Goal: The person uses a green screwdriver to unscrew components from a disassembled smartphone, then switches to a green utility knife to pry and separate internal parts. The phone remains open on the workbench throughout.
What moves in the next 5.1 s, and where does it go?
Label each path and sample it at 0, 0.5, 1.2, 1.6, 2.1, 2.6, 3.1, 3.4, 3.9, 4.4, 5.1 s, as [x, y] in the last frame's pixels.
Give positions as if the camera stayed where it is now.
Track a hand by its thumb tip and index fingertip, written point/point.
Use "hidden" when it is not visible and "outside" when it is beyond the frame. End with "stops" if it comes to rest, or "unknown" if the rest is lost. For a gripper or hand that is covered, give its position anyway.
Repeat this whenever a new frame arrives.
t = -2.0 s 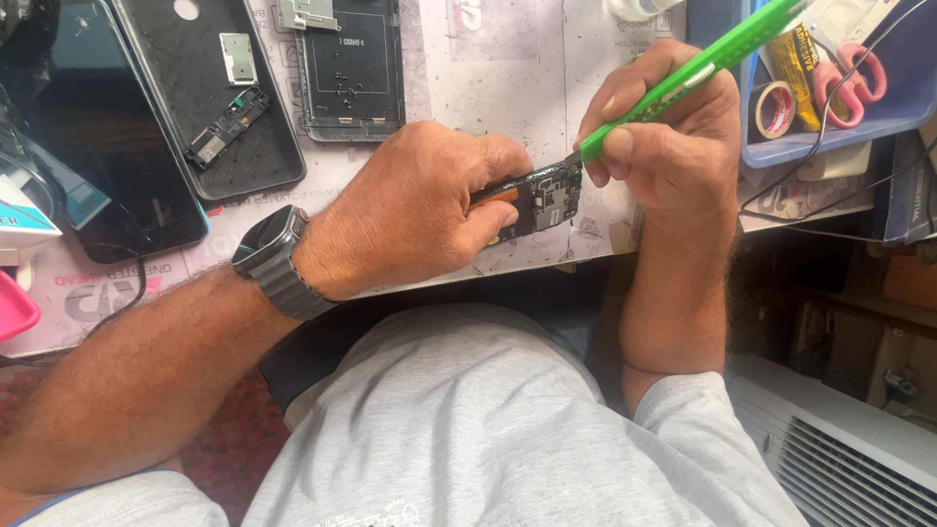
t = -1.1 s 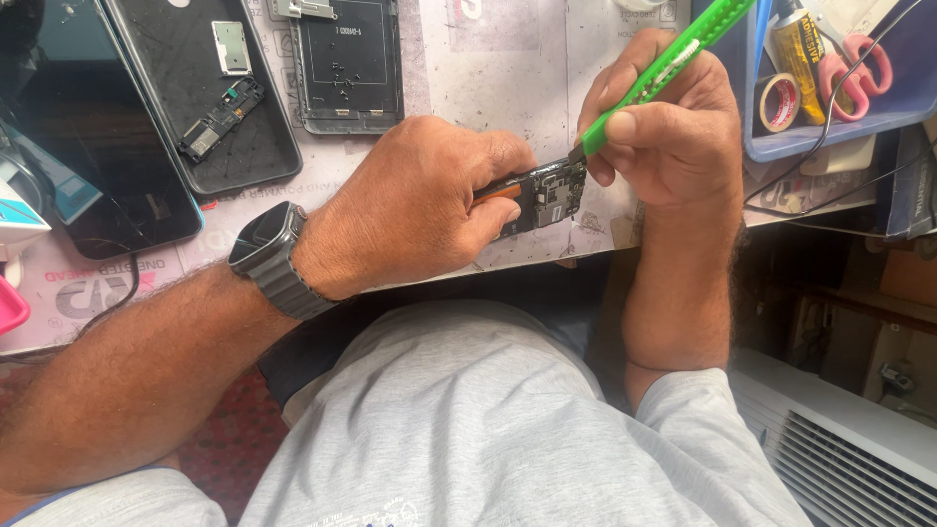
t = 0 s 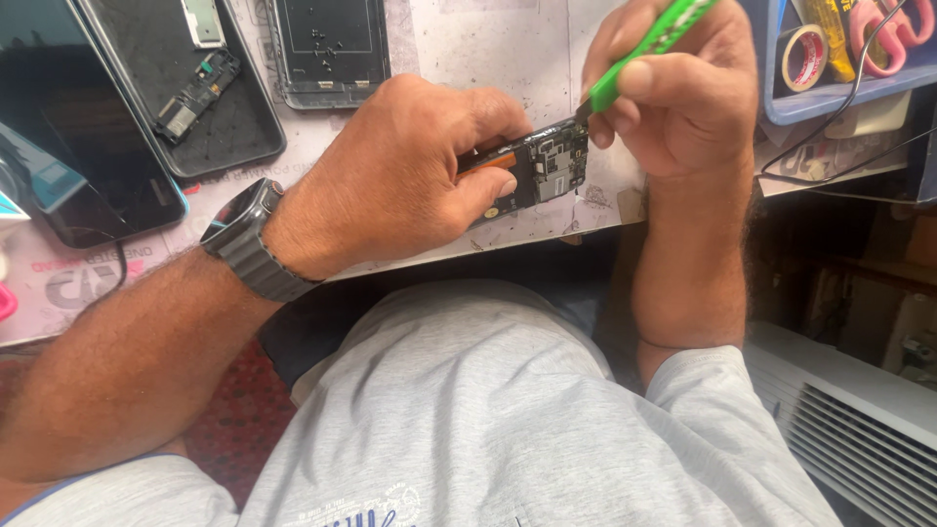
opened smartphone with exposed battery and board: [515, 173] [515, 167] [506, 159] [515, 192] [513, 178] stops
green utility knife: [654, 44] [704, 208] [580, 229] [694, 183] [681, 133] [675, 124] stops
left hand: [506, 176]/[523, 143] [518, 155]/[533, 111] [502, 141]/[518, 102] [506, 172]/[538, 137] [501, 157]/[529, 134] [497, 149]/[532, 126] [495, 142]/[528, 123] [490, 146]/[526, 126] [493, 150]/[522, 123] stops
right hand: [637, 72]/[625, 62] [665, 186]/[676, 139] [536, 203]/[544, 181] [650, 178]/[683, 106] [601, 124]/[637, 74] [590, 117]/[626, 67] [587, 113]/[622, 71] [586, 114]/[624, 64] [587, 115]/[626, 61] [599, 116]/[628, 62] [603, 119]/[630, 66]

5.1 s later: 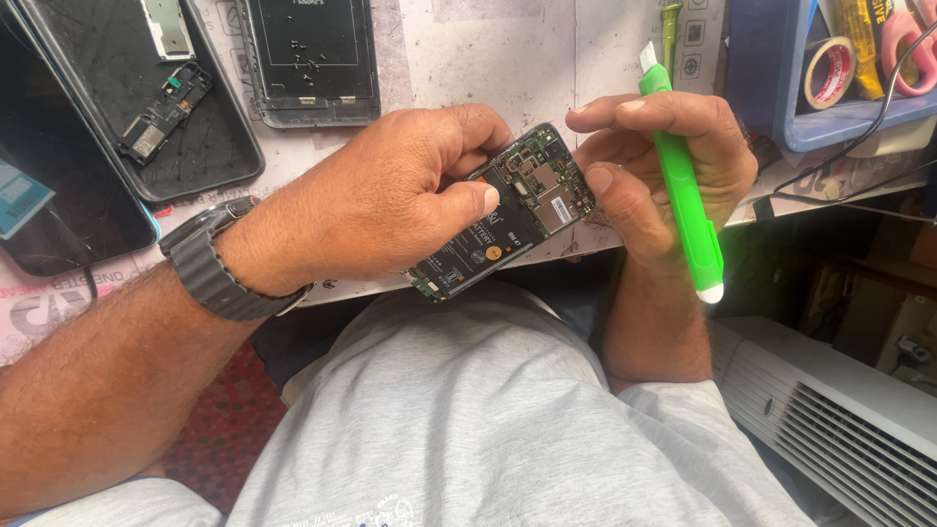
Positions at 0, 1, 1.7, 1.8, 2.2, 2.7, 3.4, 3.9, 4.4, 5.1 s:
green utility knife: [681, 177] [674, 177] [672, 180] [672, 180] [673, 180] [675, 180] [666, 183] [663, 181] stops
left hand: [484, 195]/[512, 162] [483, 195]/[509, 163] [482, 201]/[510, 165] [480, 202]/[509, 167] [485, 201]/[511, 165] [489, 205]/[508, 169] [486, 207]/[506, 168] [487, 209]/[488, 196] [486, 209]/[494, 188] [482, 212]/[487, 194]
right hand: [602, 161]/[632, 109] [579, 169]/[623, 108] [573, 175]/[618, 113] [577, 175]/[619, 116] [574, 171]/[620, 112] [576, 173]/[621, 114] [569, 175]/[613, 115] [565, 177]/[610, 113] [563, 174]/[601, 118] [564, 170]/[600, 114]

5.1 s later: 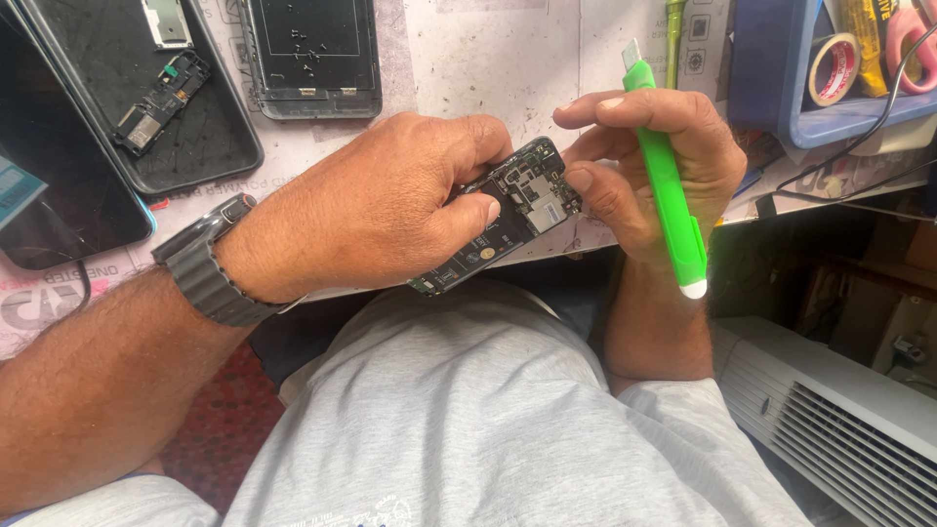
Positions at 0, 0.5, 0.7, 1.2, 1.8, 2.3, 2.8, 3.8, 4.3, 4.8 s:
opened smartphone with exposed battery and board: [496, 221] [497, 222] [496, 223] [494, 225] [491, 200] [489, 184] [477, 142] [477, 153] [491, 147] [493, 143]
green utility knife: [663, 173] [662, 173] [661, 172] [652, 173] [644, 178] [645, 175] [638, 174] [761, 111] [723, 77] [743, 42]
left hand: [488, 204]/[493, 187] [486, 204]/[491, 187] [487, 203]/[490, 187] [486, 202]/[492, 193] [486, 178]/[487, 162] [481, 168]/[484, 144] [460, 128]/[464, 94] [465, 134]/[486, 96] [476, 134]/[496, 94] [479, 130]/[499, 94]
right hand: [570, 163]/[608, 106] [569, 165]/[607, 108] [569, 165]/[606, 110] [561, 163]/[597, 112] [555, 165]/[591, 112] [554, 164]/[590, 118] [550, 149]/[579, 116] [655, 62]/[698, 7] [611, 73]/[627, 32] [671, 48]/[659, 6]

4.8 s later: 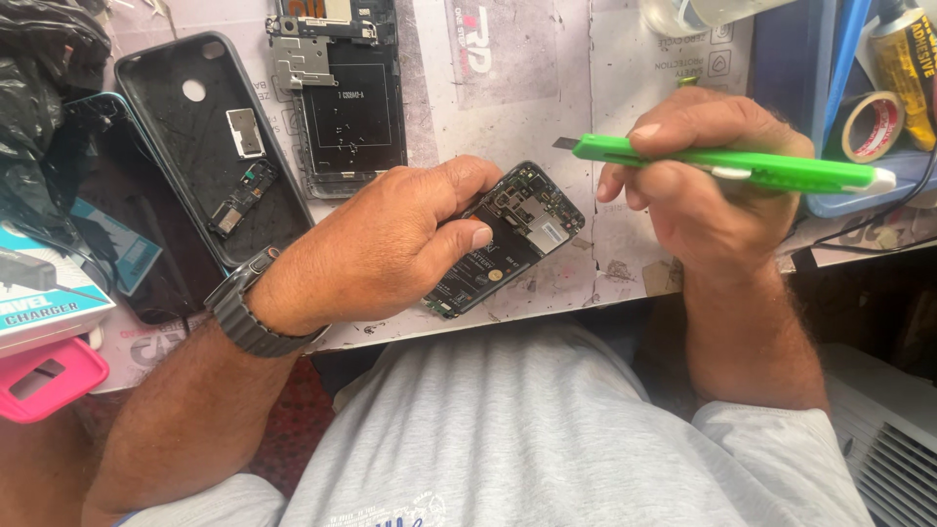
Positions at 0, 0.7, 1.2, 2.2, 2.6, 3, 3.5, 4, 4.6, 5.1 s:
opened smartphone with exposed battery and board: [501, 240] [494, 233] [466, 198] [490, 239] [494, 235] [491, 235] [490, 246] [486, 283] [482, 264] [483, 266]
green utility knife: [725, 164] [717, 169] [715, 169] [729, 248] [723, 249] [721, 246] [724, 222] [711, 225] [687, 204] [685, 198]
left hand: [487, 232]/[507, 194] [474, 223]/[498, 191] [447, 191]/[468, 162] [471, 234]/[509, 203] [474, 232]/[511, 197] [473, 231]/[509, 196] [485, 257]/[511, 207] [491, 288]/[530, 229] [496, 268]/[528, 211] [490, 267]/[536, 163]
right hand: [658, 164]/[644, 131] [691, 184]/[664, 138] [702, 171]/[667, 133] [712, 261]/[702, 225] [689, 253]/[680, 223] [683, 251]/[675, 222] [716, 224]/[693, 204] [723, 222]/[685, 218] [703, 185]/[666, 200] [698, 178]/[661, 187]

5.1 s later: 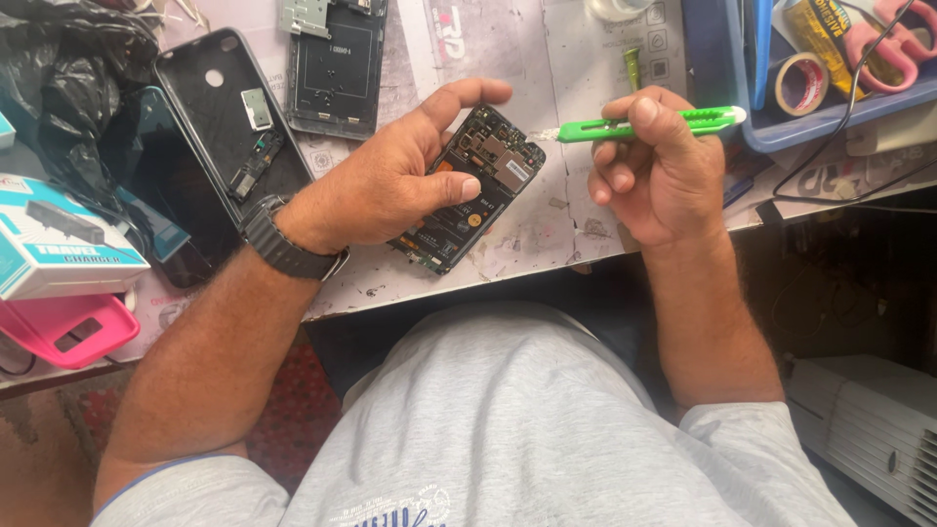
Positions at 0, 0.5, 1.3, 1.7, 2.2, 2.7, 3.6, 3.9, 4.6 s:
opened smartphone with exposed battery and board: [468, 192] [468, 193] [470, 189] [472, 189] [475, 194] [484, 215] stops
green utility knife: [644, 126] [642, 126] [644, 127] [648, 127] [653, 138] [665, 170] [666, 161] [656, 170] [655, 170]
left hand: [474, 189]/[507, 95] [479, 190]/[509, 108] [478, 191]/[499, 90] [480, 193]/[499, 93] [475, 198]/[500, 109] [472, 225]/[505, 147] [471, 226]/[505, 161] [473, 226]/[509, 162] [476, 228]/[516, 161]
right hand: [652, 104]/[622, 119] [649, 105]/[620, 115] [654, 107]/[621, 125] [656, 109]/[627, 126] [663, 123]/[633, 141] [652, 185]/[637, 161] [653, 179]/[646, 150] [634, 187]/[632, 155] [626, 181]/[625, 153]

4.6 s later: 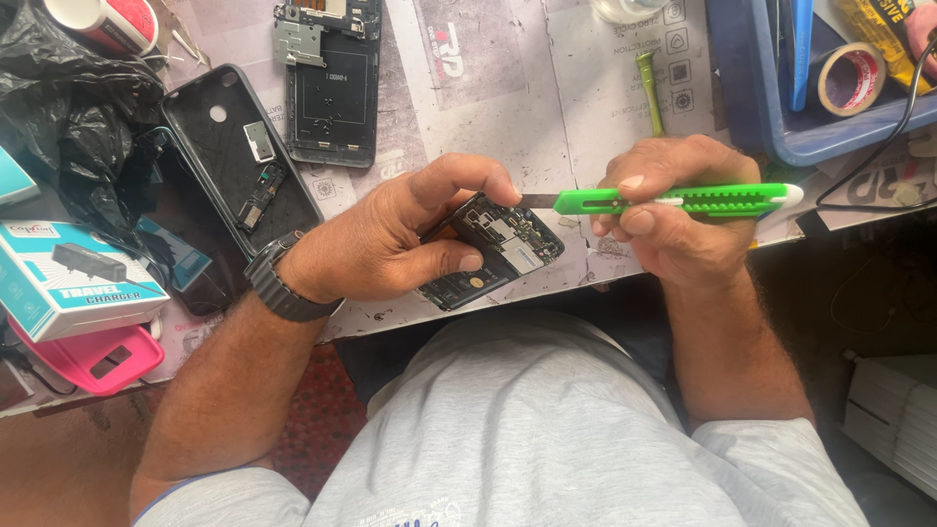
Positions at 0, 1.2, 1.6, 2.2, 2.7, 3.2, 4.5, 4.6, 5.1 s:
left hand: [476, 264]/[513, 196] [480, 259]/[515, 143] [478, 260]/[517, 148] [474, 262]/[519, 156] [474, 262]/[522, 168] [474, 259]/[524, 174] [472, 258]/[520, 181] stops
right hand: [635, 212]/[632, 183] [651, 208]/[649, 184] stops

